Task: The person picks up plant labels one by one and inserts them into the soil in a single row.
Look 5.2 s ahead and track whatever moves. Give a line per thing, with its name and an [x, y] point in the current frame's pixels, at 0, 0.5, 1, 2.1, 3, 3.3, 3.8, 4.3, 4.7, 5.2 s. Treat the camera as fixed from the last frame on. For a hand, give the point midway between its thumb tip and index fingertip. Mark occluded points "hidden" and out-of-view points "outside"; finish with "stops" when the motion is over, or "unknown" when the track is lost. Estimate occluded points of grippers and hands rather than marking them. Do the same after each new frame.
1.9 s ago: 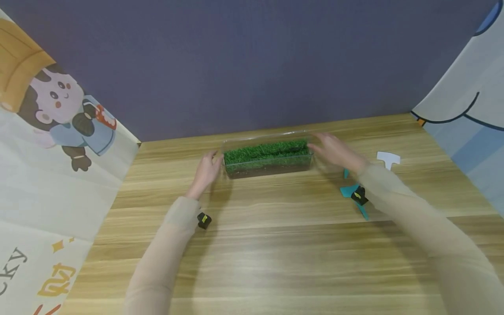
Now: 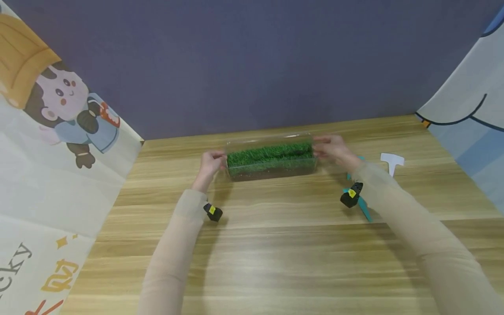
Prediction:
clear planter with green grass: [271, 159] [272, 164] [274, 170] [278, 178] [280, 186] stops
left hand: [228, 155] [229, 161] [228, 166] [229, 177] [229, 185] stops
right hand: [318, 143] [322, 150] [326, 155] [330, 165] [335, 173] [334, 172] [335, 172] [338, 171] [348, 164] [352, 158]

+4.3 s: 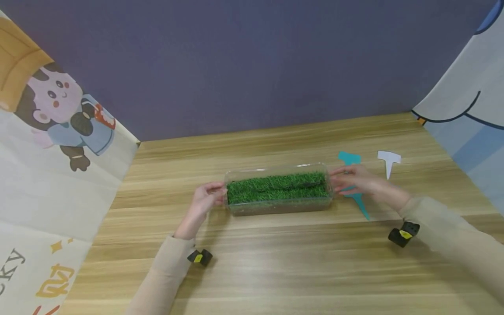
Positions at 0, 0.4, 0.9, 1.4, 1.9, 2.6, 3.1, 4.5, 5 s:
teal T-shaped plant label: [349, 160] [349, 160] [349, 160] [349, 160] [349, 160] [347, 160] [347, 161] [341, 139] [328, 133]
right hand: [336, 175] [347, 168] [351, 161] [353, 154] [351, 156] [352, 159] [357, 155] [351, 130] [338, 123]

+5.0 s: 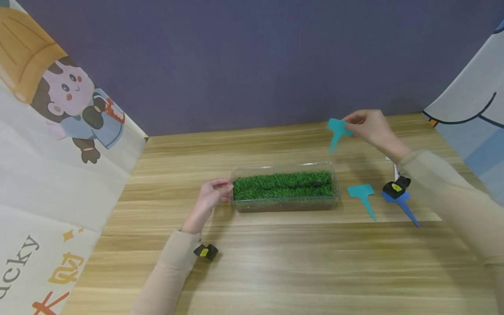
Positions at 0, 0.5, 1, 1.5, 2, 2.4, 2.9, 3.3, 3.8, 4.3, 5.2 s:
teal T-shaped plant label: [338, 131] [318, 131] [297, 136] [281, 141] [267, 147] [254, 155] [248, 166] [245, 170] [243, 175] [242, 180] [242, 182]
right hand: [348, 122] [328, 122] [305, 128] [288, 133] [273, 141] [260, 149] [251, 160] [248, 164] [245, 171] [245, 175] [244, 179]

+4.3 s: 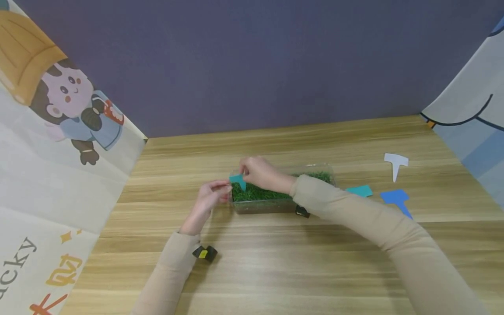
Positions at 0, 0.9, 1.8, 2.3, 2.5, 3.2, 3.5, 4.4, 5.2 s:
left hand: [232, 186] [232, 186] [231, 186] [231, 187] [231, 187] [231, 187] [231, 187] [238, 178] [247, 165]
right hand: [244, 177] [243, 180] [243, 179] [246, 178] [252, 178] [275, 170] [289, 167] [325, 148] [351, 131]

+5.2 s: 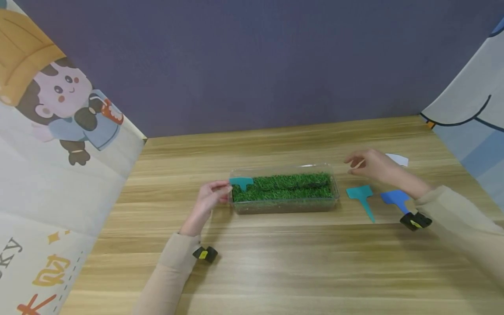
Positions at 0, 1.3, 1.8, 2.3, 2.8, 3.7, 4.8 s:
teal T-shaped plant label: [362, 197] [362, 197] [362, 197] [362, 197] [361, 196] [362, 195] [361, 183]
right hand: [351, 167] [359, 188] [359, 192] [359, 193] [361, 195] [367, 189] [368, 173]

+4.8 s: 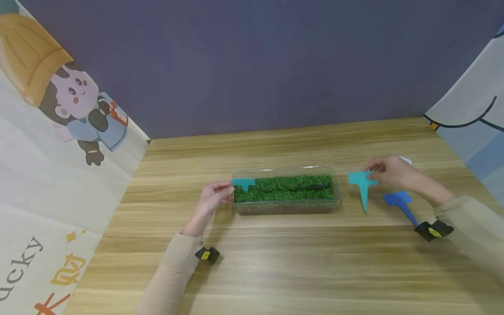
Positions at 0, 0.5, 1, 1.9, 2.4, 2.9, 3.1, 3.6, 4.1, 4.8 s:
teal T-shaped plant label: [363, 184] [364, 174] [363, 165] [338, 157] [317, 158] [304, 161] [299, 161] [287, 166] [277, 169] [272, 173]
right hand: [370, 174] [371, 164] [369, 156] [345, 148] [325, 152] [311, 156] [305, 157] [293, 160] [283, 163] [276, 169]

